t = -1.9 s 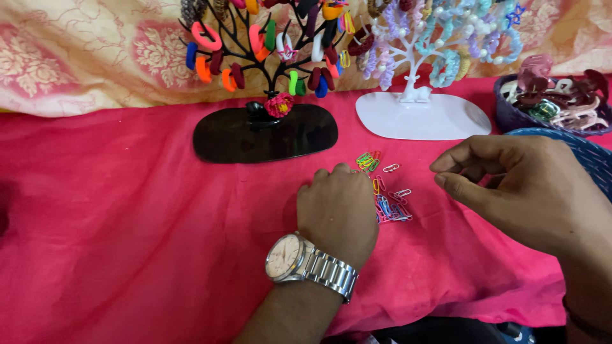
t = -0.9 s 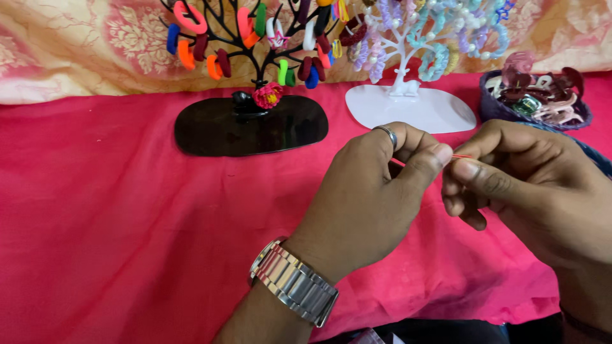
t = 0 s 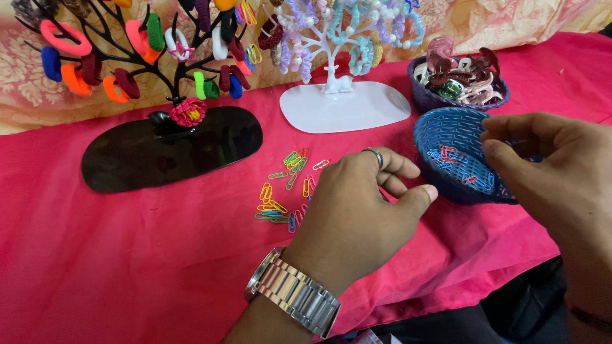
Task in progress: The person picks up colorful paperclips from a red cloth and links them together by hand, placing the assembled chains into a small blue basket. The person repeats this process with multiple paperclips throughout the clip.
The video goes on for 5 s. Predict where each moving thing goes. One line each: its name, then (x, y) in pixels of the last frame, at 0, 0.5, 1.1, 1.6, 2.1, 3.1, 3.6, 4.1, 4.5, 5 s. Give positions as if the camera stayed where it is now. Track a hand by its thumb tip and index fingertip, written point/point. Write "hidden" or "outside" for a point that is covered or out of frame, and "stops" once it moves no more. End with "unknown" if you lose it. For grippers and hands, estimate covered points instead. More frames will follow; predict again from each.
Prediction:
pale pink paperclip: (320, 164) (320, 164) (321, 183) (318, 185) (326, 180) (322, 185) (404, 172) hidden hidden hidden
left hand: (430, 195)/(406, 177) (334, 227)/(296, 195) (278, 259)/(239, 234) (273, 246)/(242, 211) (301, 228)/(273, 210) (314, 196)/(317, 190) (396, 169)/(392, 169) (393, 175)/(384, 171) (323, 214)/(308, 196) (266, 233)/(254, 216)
right hand: (486, 142)/(486, 123) (356, 187)/(348, 169) (321, 188)/(315, 175) (328, 189)/(324, 170) (336, 188)/(338, 177) (335, 188)/(337, 173) (427, 182)/(424, 177) (475, 134)/(486, 127) (369, 182)/(373, 171) (307, 218)/(322, 202)

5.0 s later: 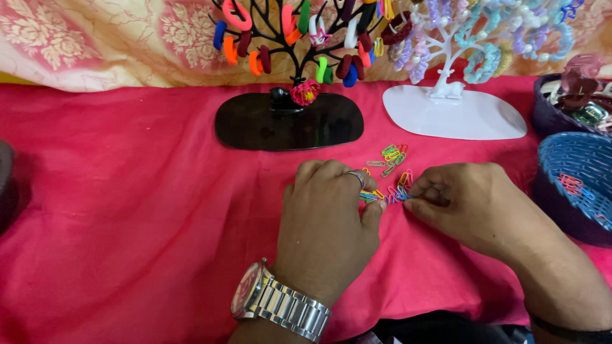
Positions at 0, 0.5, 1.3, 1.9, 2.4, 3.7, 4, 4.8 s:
yellow paperclip: hidden hidden hidden hidden hidden (348, 178) (361, 175) (501, 188)
white paperclip: hidden hidden hidden hidden hidden (381, 182) (389, 191) (477, 219)
left hand: (376, 206)/(367, 188) (386, 261)/(387, 216) (469, 183)/(459, 184) outside (528, 153)/(517, 143) (331, 180)/(336, 179) (349, 177)/(349, 185) (535, 173)/(524, 179)
right hand: (406, 205)/(422, 195) (414, 183)/(426, 179) (486, 194)/(479, 185) (528, 263)/(523, 252) (513, 258)/(511, 252) (387, 180)/(384, 179) (393, 192)/(390, 192) (495, 252)/(495, 239)

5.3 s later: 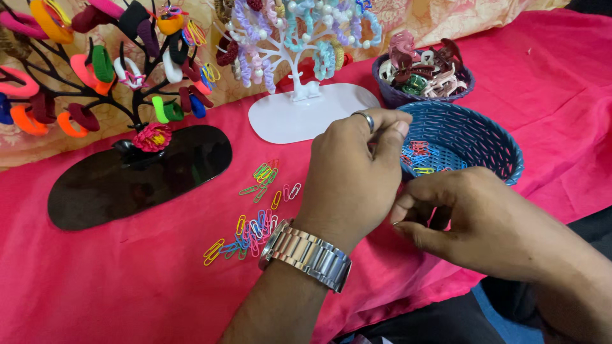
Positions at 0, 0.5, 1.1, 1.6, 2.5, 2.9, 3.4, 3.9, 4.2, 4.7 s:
pink paperclip: hidden hidden hidden (250, 215) (361, 166) (412, 137) hidden hidden hidden hidden
pink paperclip: hidden hidden hidden hidden hidden hidden hidden hidden (252, 219) (267, 214)
left hand: (398, 129)/(403, 128) (270, 194)/(262, 183) (230, 237)/(218, 243) (230, 230)/(228, 224) (347, 182)/(344, 178) (387, 177)/(383, 174) (291, 213)/(280, 199) (241, 234)/(240, 236) (240, 226)/(241, 216) (245, 216)/(249, 204)
right hand: (405, 230)/(402, 218) (422, 142)/(427, 129) (295, 202)/(296, 189) (270, 221)/(274, 205) (376, 184)/(369, 170) (424, 169)/(418, 145) (386, 161)/(399, 127) (307, 198)/(324, 180) (282, 224)/(273, 204) (290, 210)/(283, 200)

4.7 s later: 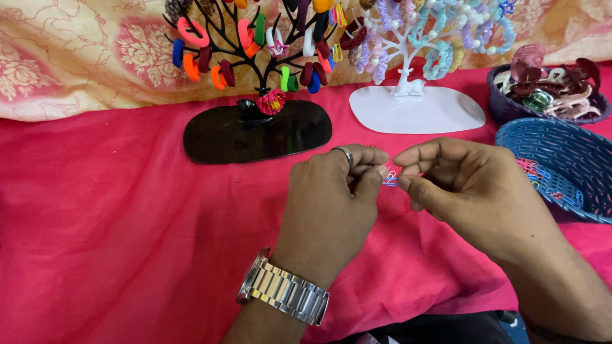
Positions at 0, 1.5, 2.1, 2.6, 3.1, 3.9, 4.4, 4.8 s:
pink paperclip: (390, 176) (580, 143) hidden hidden hidden hidden hidden hidden
blue paperclip: hidden hidden hidden hidden (395, 171) (460, 170) (504, 170) (520, 177)
pink paperclip: hidden hidden hidden (392, 172) (392, 169) (494, 151) (559, 139) hidden
left hand: (381, 169)/(381, 161) (469, 149)/(469, 145) (360, 189)/(352, 189) (379, 167)/(376, 155) (385, 165)/(377, 155) (448, 170)/(427, 145) (498, 170)/(491, 142) (516, 162)/(503, 144)
right hand: (409, 179)/(401, 169) (603, 146)/(607, 138) (506, 157)/(528, 125) (408, 188)/(410, 164) (400, 184)/(399, 163) (456, 180)/(451, 170) (577, 147)/(577, 140) (540, 174)/(530, 162)

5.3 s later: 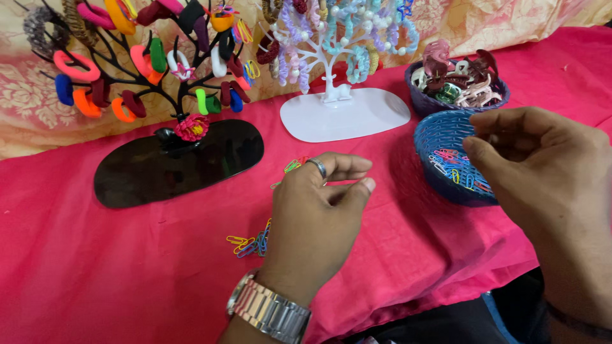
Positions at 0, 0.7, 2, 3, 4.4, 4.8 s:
white paperclip: (289, 217) (289, 217) (289, 217) (289, 217) (293, 199) (334, 158)
left hand: (368, 184)/(364, 170) (244, 248)/(241, 244) (296, 224)/(290, 199) (272, 232)/(267, 233) (257, 233)/(255, 232) (273, 270)/(267, 269)
right hand: (468, 141)/(477, 123) (279, 243)/(265, 216) (474, 125)/(485, 119) (301, 228)/(293, 206) (288, 208)/(289, 208) (331, 167)/(330, 165)

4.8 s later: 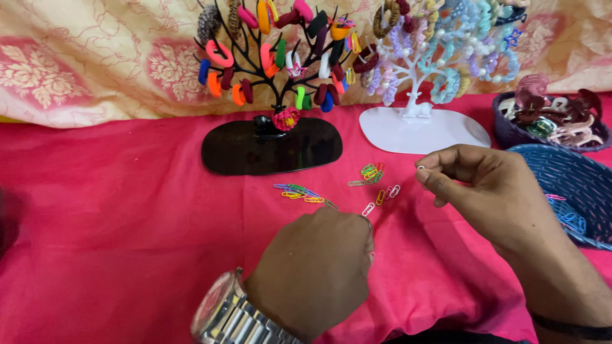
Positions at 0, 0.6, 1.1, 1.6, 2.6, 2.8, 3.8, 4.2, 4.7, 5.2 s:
white paperclip: (421, 169) (585, 159) hidden hidden hidden hidden hidden hidden hidden hidden
pink paperclip: hidden (513, 174) (536, 193) hidden hidden hidden hidden hidden hidden hidden
yellow paperclip: hidden hidden hidden hidden hidden hidden (522, 156) outside hidden hidden
left hand: (360, 257)/(353, 255) (513, 175)/(504, 181) (543, 194)/(533, 184) (454, 194)/(433, 185) (326, 237)/(320, 228) (317, 225)/(317, 224) (511, 158)/(507, 155) (598, 163)/(592, 157) (605, 168)/(588, 155) (440, 192)/(432, 169)
right hand: (423, 176)/(421, 174) (590, 165)/(597, 144) (549, 200)/(539, 188) (584, 171)/(593, 156) (362, 217)/(348, 198) (360, 218)/(354, 206) (580, 151)/(600, 135) outside outside/(604, 155) (535, 143)/(539, 120)

